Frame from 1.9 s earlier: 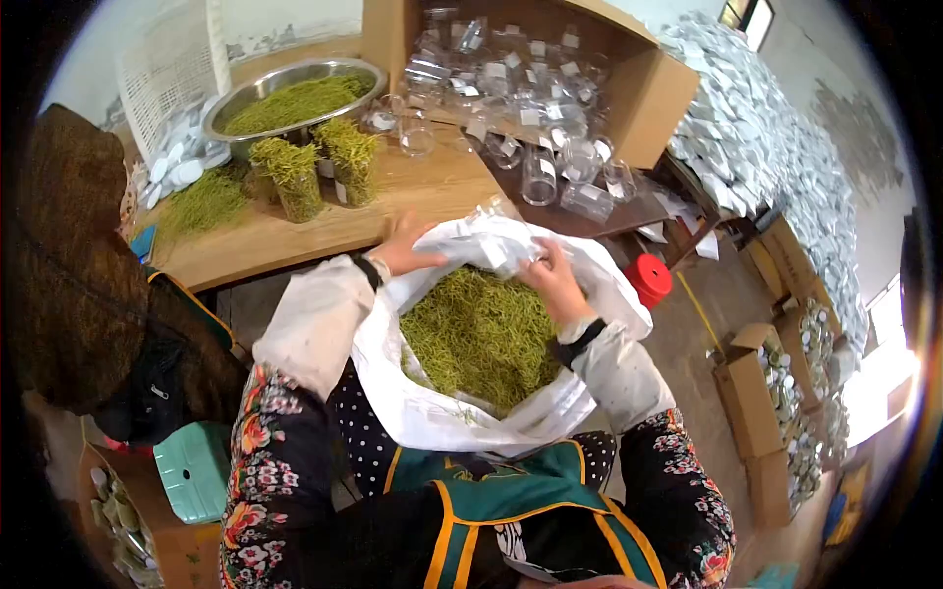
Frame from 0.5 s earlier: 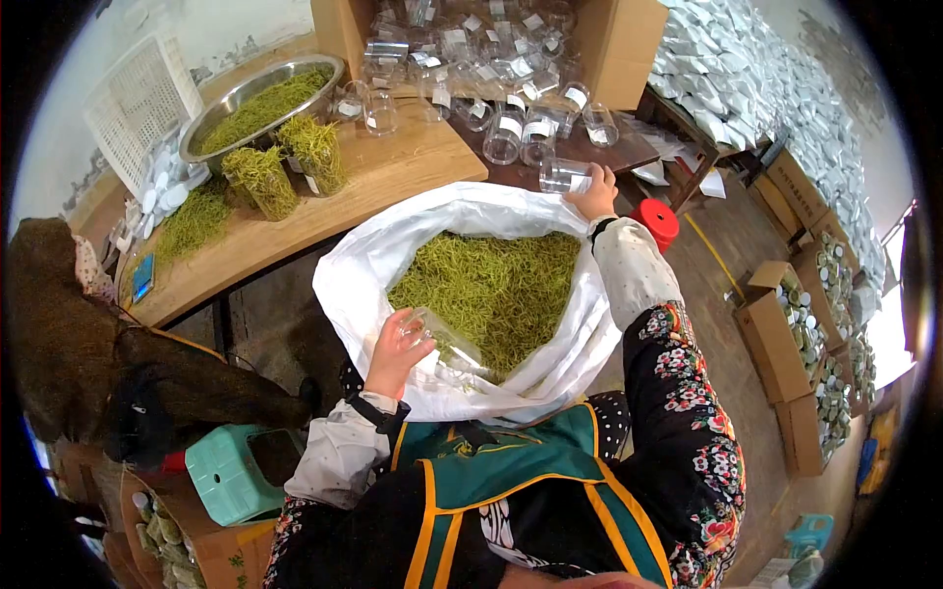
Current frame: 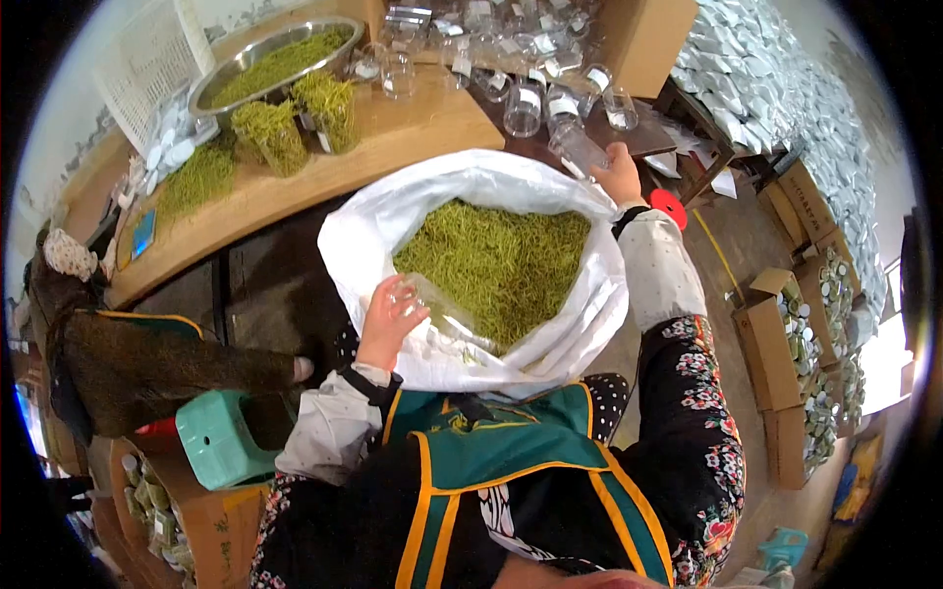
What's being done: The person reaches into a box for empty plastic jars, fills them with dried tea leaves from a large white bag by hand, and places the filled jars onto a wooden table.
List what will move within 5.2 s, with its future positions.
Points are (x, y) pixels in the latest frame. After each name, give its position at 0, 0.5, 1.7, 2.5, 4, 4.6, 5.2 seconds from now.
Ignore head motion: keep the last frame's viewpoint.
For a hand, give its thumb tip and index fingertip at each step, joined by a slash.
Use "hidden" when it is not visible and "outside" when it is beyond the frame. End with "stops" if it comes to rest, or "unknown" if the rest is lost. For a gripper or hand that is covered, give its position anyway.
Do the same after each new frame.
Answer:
clear plastic jar with white label: (430, 306) (425, 312) (389, 317) (414, 301) (446, 308) (411, 295) (454, 296)
clear plastic jar with white label: (579, 150) (574, 156) hidden hidden (500, 317) stops
left hand: (426, 306)/(404, 273) (420, 313)/(399, 279) (401, 326)/(371, 288) (432, 313)/(397, 267) (466, 319)/(431, 264) (429, 304)/(400, 275) (466, 308)/(429, 246)
right hand: (590, 162)/(608, 144) (575, 180)/(605, 151) (451, 274)/(439, 237) (467, 316)/(447, 273) (455, 296)/(442, 287) (471, 314)/(448, 286) (467, 304)/(441, 267)

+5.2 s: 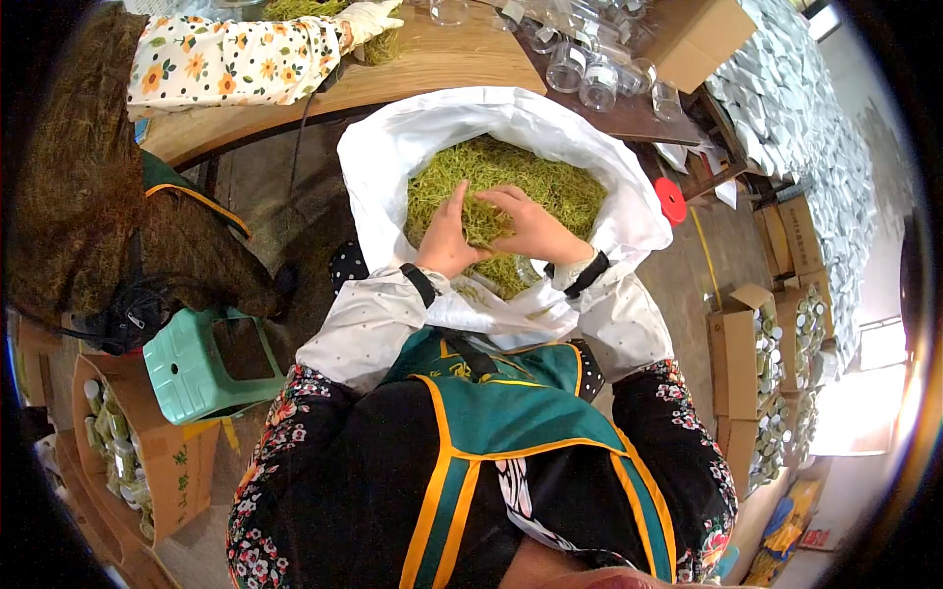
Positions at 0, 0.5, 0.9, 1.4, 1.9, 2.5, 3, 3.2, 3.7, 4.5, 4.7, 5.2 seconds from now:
clear plastic jar with white label: (479, 231) (461, 241) (456, 243) (459, 247) (461, 242) (463, 245) (455, 243) (459, 244) (470, 236) (474, 248) (470, 238) (493, 229)
left hand: (488, 245)/(462, 174) (472, 260)/(456, 212) (471, 264)/(456, 226) (470, 268)/(457, 229) (472, 262)/(458, 225) (471, 263)/(458, 228) (467, 263)/(451, 227) (470, 264)/(454, 226) (482, 253)/(463, 198) (483, 263)/(469, 202) (481, 257)/(464, 198) (499, 236)/(460, 157)
right hand: (496, 240)/(477, 197) (485, 204)/(475, 194) (506, 203)/(514, 176) (526, 206)/(525, 177) (515, 210)/(514, 181) (540, 203)/(542, 164) (516, 222)/(500, 184) (494, 246)/(488, 182) (510, 204)/(527, 166) (490, 268)/(472, 232) (492, 251)/(471, 208) (481, 254)/(503, 204)

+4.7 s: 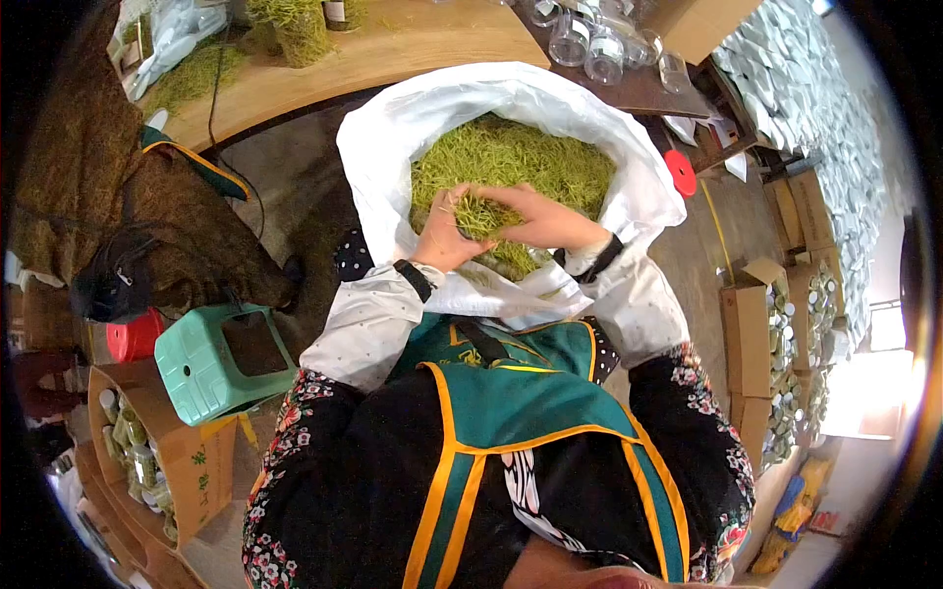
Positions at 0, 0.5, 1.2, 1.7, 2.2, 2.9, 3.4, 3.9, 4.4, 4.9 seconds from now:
clear plastic jar with white label: (477, 221) (493, 208) (498, 220) (511, 217) (506, 190) (337, 15) (337, 23) stops
clear plastic jar with white label: (548, 239) (548, 239) (548, 239) (548, 239) (548, 239) (553, 240) (506, 210) (461, 235) (475, 234) (486, 222)
left hand: (490, 239)/(470, 180) (508, 218)/(463, 138) (509, 207)/(495, 185) (527, 201)/(524, 194) (521, 215)/(499, 157) (356, 43)/(291, 20) (522, 228)/(494, 176) (471, 256)/(450, 207) (487, 256)/(461, 209) (493, 242)/(463, 193)
right hand: (501, 234)/(477, 191) (490, 237)/(510, 184) (505, 242)/(520, 175) (511, 242)/(520, 192) (503, 226)/(513, 174) (568, 251)/(559, 210) (505, 240)/(505, 196) (590, 205)/(599, 161) (563, 208)/(576, 164) (519, 257)/(513, 220)

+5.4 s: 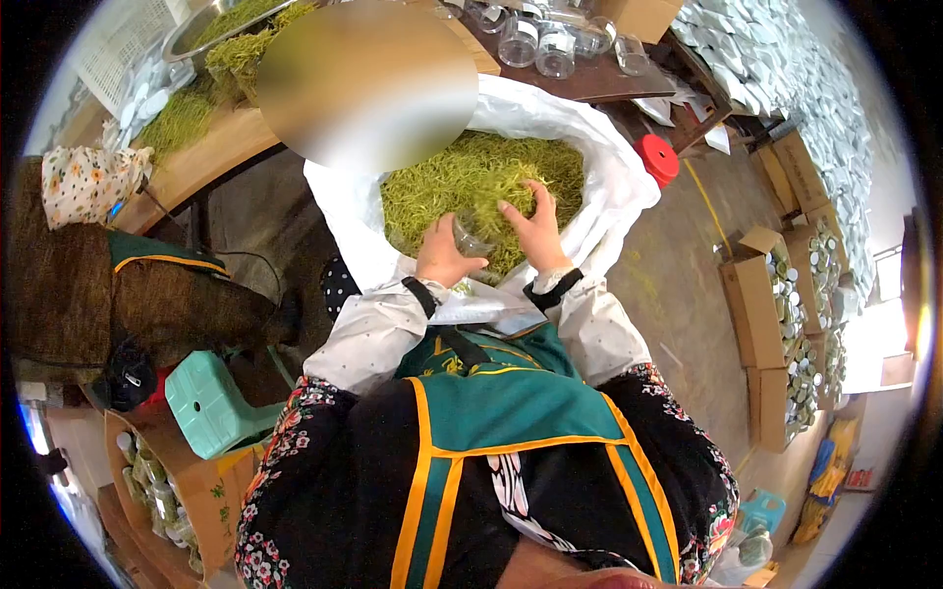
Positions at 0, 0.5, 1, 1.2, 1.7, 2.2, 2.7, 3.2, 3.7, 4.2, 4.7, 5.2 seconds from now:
clear plastic jar with white label: (471, 239) (466, 222) (468, 225) (442, 226) (427, 226) (414, 220) (388, 221) (430, 220) (460, 235) (455, 235) (438, 218) (423, 220)
left hand: (483, 258)/(450, 209) (482, 247)/(455, 202) (476, 249)/(454, 200) (451, 246)/(423, 202) (436, 248)/(407, 207) (432, 244)/(397, 201) (407, 240)/(367, 200) (447, 240)/(412, 196) (476, 257)/(445, 210) (466, 253)/(436, 204) (449, 247)/(413, 199) (443, 240)/(409, 199)
right hand: (502, 205)/(523, 177) (485, 231)/(485, 202) (487, 222)/(478, 208) (507, 186)/(520, 172) (456, 262)/(459, 220) (518, 258)/(501, 230) (432, 245)/(407, 226) (533, 225)/(544, 197) (477, 221)/(489, 195) (472, 236)/(466, 225) (483, 204)/(476, 181) (501, 260)/(491, 230)

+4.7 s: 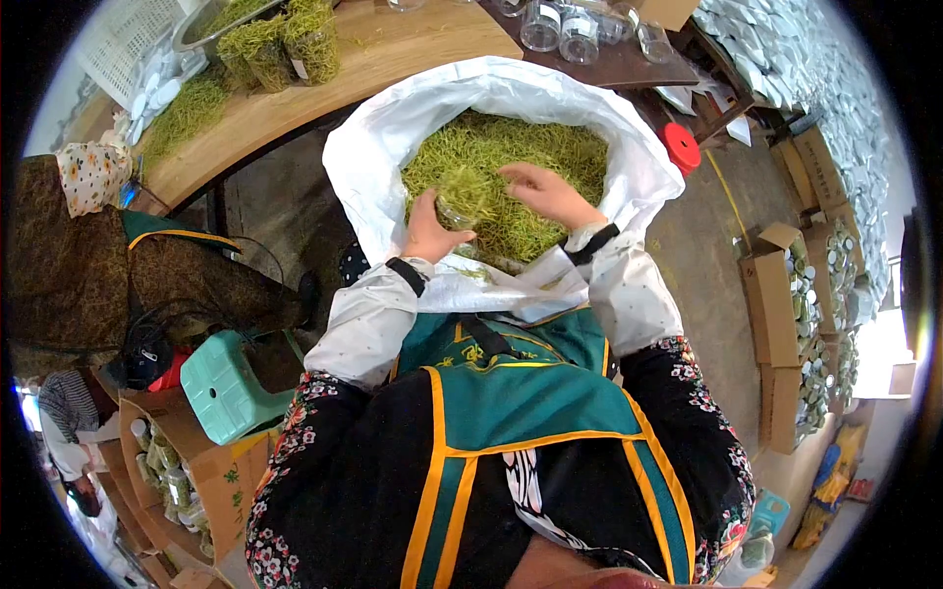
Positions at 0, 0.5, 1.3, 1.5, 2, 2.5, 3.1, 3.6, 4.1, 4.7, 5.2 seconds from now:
clear plastic jar with white label: (461, 203) (445, 204) (472, 224) (473, 205) (498, 200) (503, 215) (511, 216) (362, 127) (256, 93) (253, 84) (253, 84)
left hand: (471, 232)/(435, 184) (466, 225)/(431, 183) (499, 233)/(481, 190) (500, 225)/(475, 181) (513, 215)/(448, 137) (498, 199)/(490, 186) (534, 229)/(511, 189) (375, 117)/(352, 82) (273, 56)/(263, 6) (453, 251)/(453, 224) (445, 256)/(441, 242)
right hand: (508, 189)/(500, 166) (524, 246)/(514, 216) (498, 237)/(469, 204) (539, 211)/(525, 163) (498, 229)/(522, 178) (508, 232)/(522, 180) (496, 244)/(513, 189) (520, 239)/(528, 197) (548, 255)/(550, 226) (594, 49)/(609, 49) (581, 37)/(605, 49)

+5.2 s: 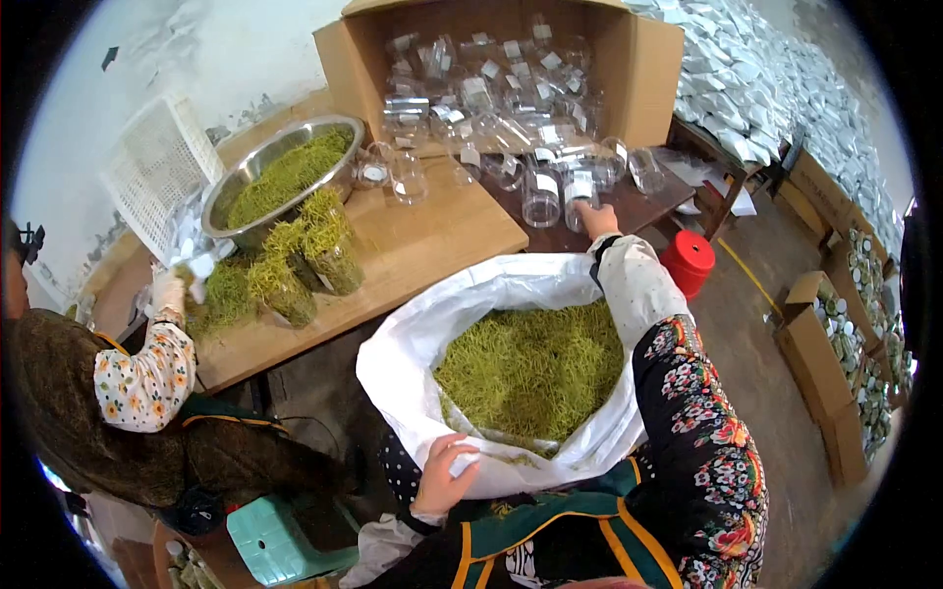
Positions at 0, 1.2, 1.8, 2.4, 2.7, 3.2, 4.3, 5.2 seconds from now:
clear plastic jar with white label: (581, 199) (469, 466) (473, 460) (480, 464) (485, 467) (476, 432) (494, 423) (490, 436)
left hand: (480, 462)/(475, 449) (476, 467)/(450, 436) (482, 468)/(456, 434) (489, 473)/(460, 435) (498, 474)/(468, 433) (492, 444)/(453, 402) (513, 439)/(476, 396) (504, 454)/(472, 411)
right hand: (578, 200)/(602, 203) (497, 411)/(501, 381) (542, 378)/(549, 343) (552, 432)/(526, 413) (502, 427)/(476, 411) (587, 416)/(579, 377) (497, 415)/(487, 410) (477, 329)/(470, 306)

